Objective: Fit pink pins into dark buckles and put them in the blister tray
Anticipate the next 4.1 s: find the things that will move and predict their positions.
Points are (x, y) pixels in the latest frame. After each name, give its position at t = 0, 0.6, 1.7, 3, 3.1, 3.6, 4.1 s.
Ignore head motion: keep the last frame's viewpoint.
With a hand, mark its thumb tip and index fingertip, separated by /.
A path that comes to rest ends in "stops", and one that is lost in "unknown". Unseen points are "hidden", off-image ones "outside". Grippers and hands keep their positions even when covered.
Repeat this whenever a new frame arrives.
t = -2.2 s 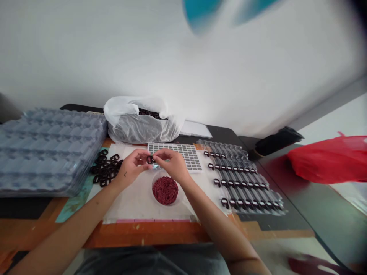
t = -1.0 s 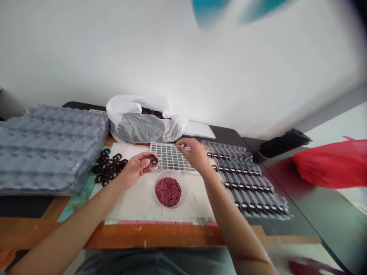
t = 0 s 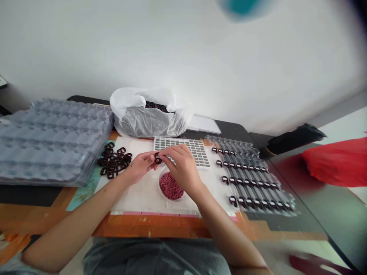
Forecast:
left hand: (155, 156)/(159, 162) (154, 156)/(163, 155) (154, 155)/(164, 152) (158, 159)/(167, 158) (158, 159)/(168, 158) (158, 158)/(167, 156) (158, 158)/(165, 155)
right hand: (162, 154)/(157, 156) (165, 162)/(155, 157) (176, 179)/(175, 182) (168, 157)/(164, 142) (167, 157)/(164, 142) (174, 160)/(164, 148) (173, 163)/(165, 152)

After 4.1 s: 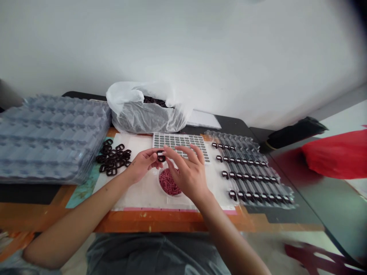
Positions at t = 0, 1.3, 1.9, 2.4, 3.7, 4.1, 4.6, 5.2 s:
dark plastic buckle: (161, 157) (250, 150) (242, 149) (239, 149) stops
dark plastic buckle: hidden hidden hidden hidden (143, 140) (152, 143) (160, 148) (160, 152)
left hand: (157, 154)/(165, 151) (151, 143)/(156, 144) (151, 141)/(154, 144) (138, 141)/(139, 139) (144, 136)/(140, 139) (152, 144)/(147, 145) (162, 152)/(161, 142) (165, 159)/(159, 146)
right hand: (173, 159)/(164, 148) (252, 151)/(249, 152) (246, 151)/(241, 151) (249, 149)/(244, 147) (194, 135)/(191, 137) (169, 141)/(167, 142) (162, 144)/(160, 142) (165, 147)/(161, 150)

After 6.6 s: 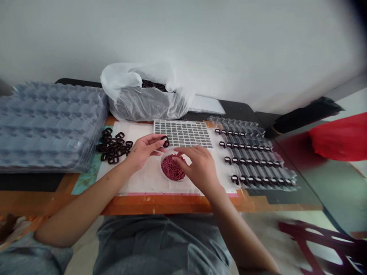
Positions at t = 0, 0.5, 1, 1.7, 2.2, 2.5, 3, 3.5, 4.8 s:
small pink pin: hidden hidden hidden hidden (176, 161) (176, 148) (174, 145) hidden hidden
left hand: (165, 141)/(165, 136) (165, 144)/(167, 139) (162, 142)/(165, 136) (162, 140)/(163, 134) (162, 141)/(165, 134) (165, 147)/(170, 138) (165, 148)/(172, 140) (165, 147)/(171, 140) (166, 149)/(168, 141)
right hand: (175, 156)/(174, 151) (171, 147)/(167, 145) (180, 151)/(174, 147) (182, 163)/(179, 167) (179, 160)/(175, 161) (180, 148)/(178, 148) (175, 144)/(174, 144) (171, 145)/(169, 145) (171, 153)/(166, 155)

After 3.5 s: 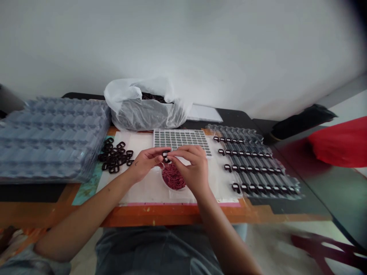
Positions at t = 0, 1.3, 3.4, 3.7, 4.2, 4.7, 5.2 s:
dark plastic buckle: hidden hidden (116, 168) (120, 165) (154, 169) (172, 169) (159, 156)
left hand: (164, 156)/(170, 149) (165, 158)/(167, 150) (117, 173)/(116, 169) (122, 167)/(122, 163) (148, 179)/(157, 173) (176, 173)/(176, 159) (155, 152)/(162, 150)
right hand: (170, 154)/(168, 154) (169, 162)/(165, 164) (261, 142)/(254, 142) (236, 151)/(231, 149) (176, 170)/(171, 165) (178, 166)/(172, 161) (198, 137)/(193, 135)

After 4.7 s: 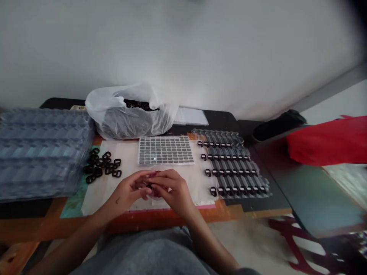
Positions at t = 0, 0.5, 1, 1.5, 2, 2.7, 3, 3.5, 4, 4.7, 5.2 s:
dark plastic buckle: (149, 186) (137, 173) (131, 168) (138, 168) (140, 170) (140, 171) (139, 171) (137, 167) (138, 168) (139, 169) (142, 170)
left hand: (152, 189)/(155, 173) (133, 172)/(142, 165) (124, 166)/(135, 162) (132, 166)/(143, 163) (135, 168)/(144, 166) (136, 170)/(145, 167) (134, 168)/(144, 165) (131, 166)/(140, 162) (133, 166)/(143, 162) (134, 167)/(144, 163) (137, 169)/(146, 164)
right hand: (154, 183)/(148, 179) (177, 150)/(173, 147) (183, 139)/(182, 138) (161, 151)/(160, 150) (142, 168)/(140, 168) (143, 168)/(141, 169) (143, 168)/(139, 167) (157, 171)/(150, 168) (156, 179)/(156, 183) (151, 174)/(148, 175) (146, 166)/(143, 168)

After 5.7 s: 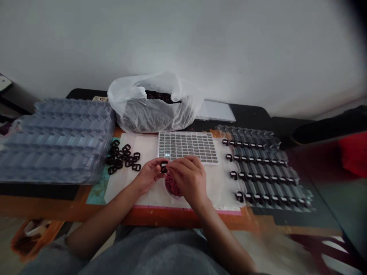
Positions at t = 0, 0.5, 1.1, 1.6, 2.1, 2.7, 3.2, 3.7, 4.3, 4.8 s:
dark plastic buckle: (164, 167) (164, 169) (164, 168) (164, 167) (224, 152) (277, 150) (276, 150) hidden hidden hidden
dark plastic buckle: hidden hidden hidden hidden hidden hidden hidden (126, 158) (172, 170) (173, 167)
left hand: (160, 167)/(167, 161) (160, 167)/(167, 161) (160, 166)/(166, 160) (160, 167)/(164, 160) (150, 156)/(155, 153) (149, 149)/(155, 154) (135, 147)/(140, 151) (133, 156)/(133, 149) (171, 171)/(174, 166) (169, 167)/(177, 163)
right hand: (169, 165)/(166, 166) (168, 165)/(165, 167) (174, 169)/(164, 165) (169, 172)/(163, 170) (232, 159)/(225, 157) (280, 152)/(275, 150) (279, 152)/(272, 149) (269, 148)/(259, 143) (184, 173)/(180, 166) (190, 151)/(186, 148)

